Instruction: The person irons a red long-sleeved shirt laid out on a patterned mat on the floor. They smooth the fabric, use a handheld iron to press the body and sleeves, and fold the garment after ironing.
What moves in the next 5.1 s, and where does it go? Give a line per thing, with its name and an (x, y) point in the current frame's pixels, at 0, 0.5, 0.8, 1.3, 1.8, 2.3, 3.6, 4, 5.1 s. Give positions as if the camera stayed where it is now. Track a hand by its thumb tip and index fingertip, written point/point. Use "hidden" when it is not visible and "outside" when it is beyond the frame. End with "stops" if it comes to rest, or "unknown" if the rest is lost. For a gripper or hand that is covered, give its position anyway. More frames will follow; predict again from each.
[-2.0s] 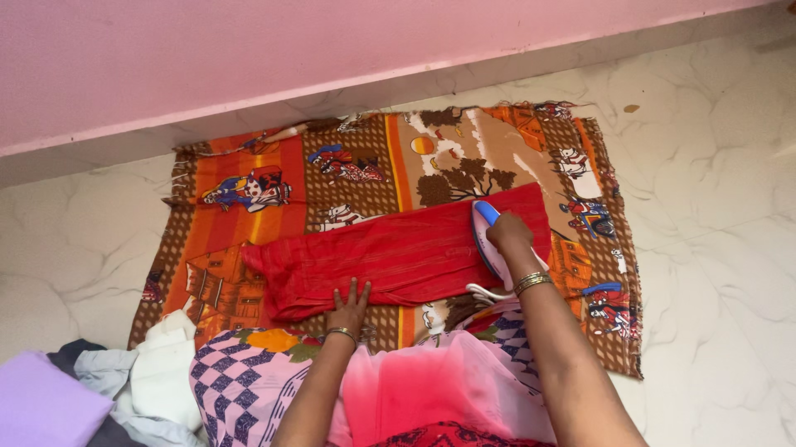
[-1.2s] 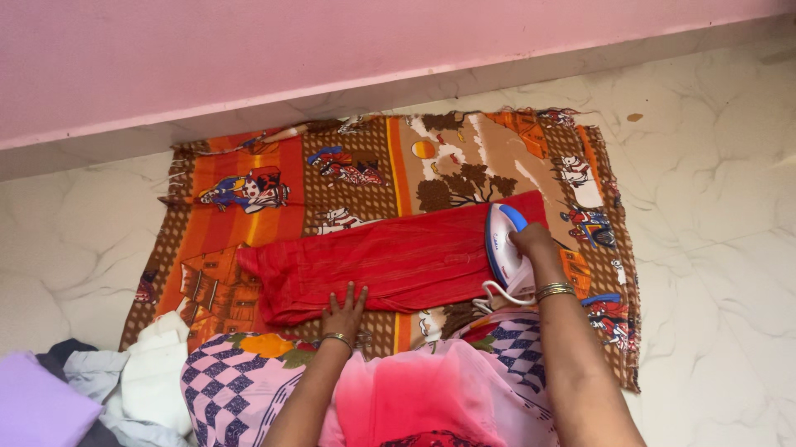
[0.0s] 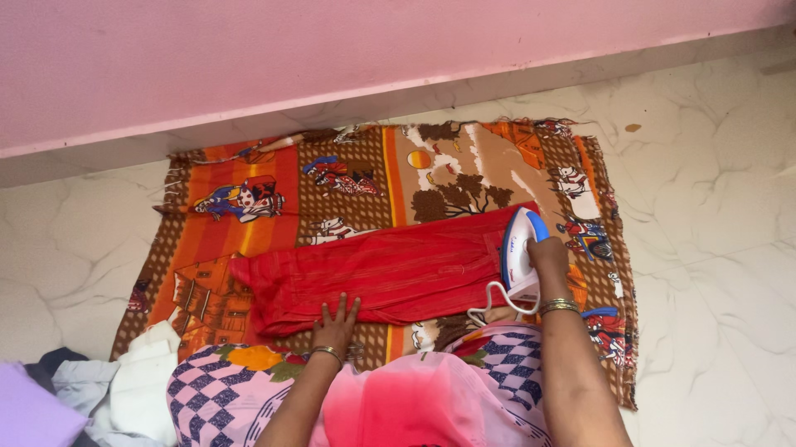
blue and white clothes iron: (524, 251) (534, 248) (538, 244) (532, 245) (505, 268) (483, 283) (483, 303) (478, 313) (546, 301)
left hand: (336, 341)/(357, 296) (337, 339)/(357, 298) (339, 338)/(357, 298) (337, 341)/(355, 300) (334, 342)/(353, 304) (355, 352)/(355, 306) (376, 354)/(387, 326) (374, 351)/(387, 326) (371, 346)/(386, 323)
right hand: (531, 240)/(536, 253) (541, 237)/(546, 253) (545, 232)/(550, 248) (537, 240)/(555, 234) (515, 257)/(509, 259) (487, 272)/(480, 274) (490, 294)/(487, 294) (485, 306)/(486, 300) (564, 290)/(563, 287)

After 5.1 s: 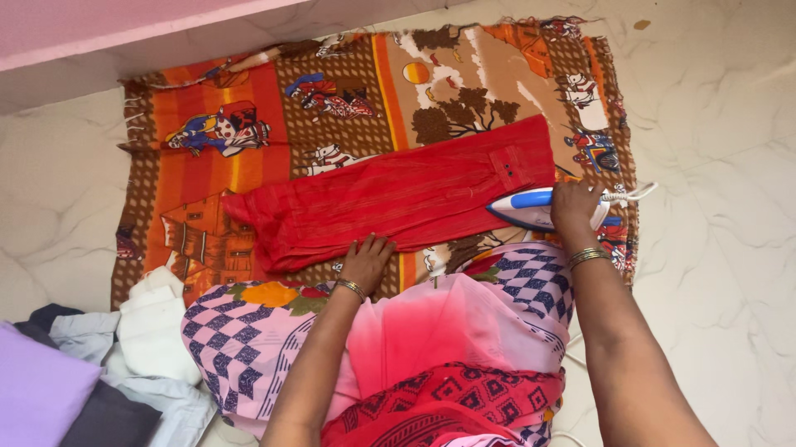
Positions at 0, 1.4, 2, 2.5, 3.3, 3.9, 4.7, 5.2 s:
blue and white clothes iron: (547, 207) (443, 232) (435, 232) (409, 234) (375, 212) (379, 213) (388, 207) (397, 199)
right hand: (565, 195)/(564, 193) (446, 224)/(443, 219) (443, 236)/(450, 218) (406, 232)/(418, 214) (371, 209)/(390, 198) (375, 205)/(395, 195) (378, 199)/(399, 201) (389, 186)/(407, 190)

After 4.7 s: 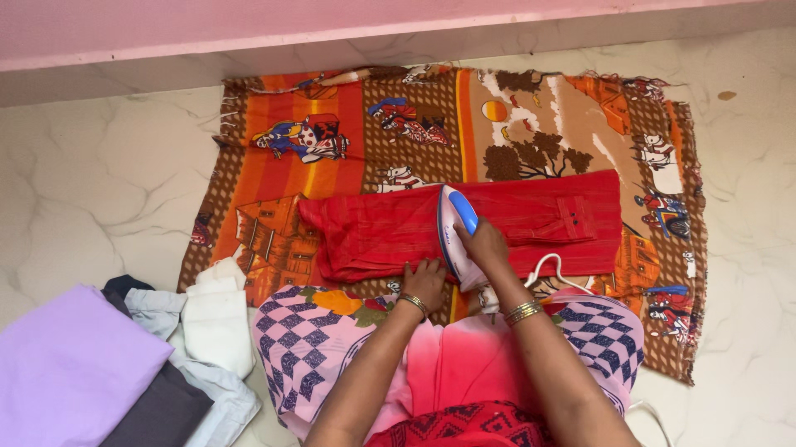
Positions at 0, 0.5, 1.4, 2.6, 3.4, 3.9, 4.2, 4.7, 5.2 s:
blue and white clothes iron: (461, 235) (471, 228) (485, 228) (490, 234) (535, 239) (593, 232) (580, 229) (501, 220) (478, 231)
left hand: (442, 297)/(443, 267) (441, 295)/(442, 267) (440, 292)/(442, 266) (440, 289)/(443, 260) (438, 286)/(442, 255) (473, 275)/(467, 245) (509, 296)/(509, 260) (422, 282)/(424, 240) (408, 273)/(422, 240)
right hand: (454, 225)/(472, 231) (467, 215)/(482, 221) (481, 214)/(497, 219) (491, 225)/(509, 225) (537, 232)/(543, 240) (590, 237)/(598, 245) (572, 235)/(580, 240) (498, 212)/(504, 216) (475, 216)/(476, 219)

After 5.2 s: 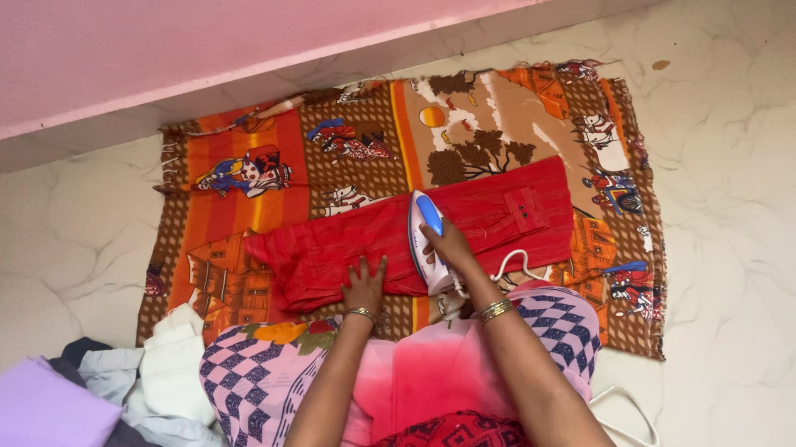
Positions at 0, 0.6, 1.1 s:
right hand: (422, 225)/(428, 227) (434, 219)/(435, 221) (445, 218)/(453, 213)

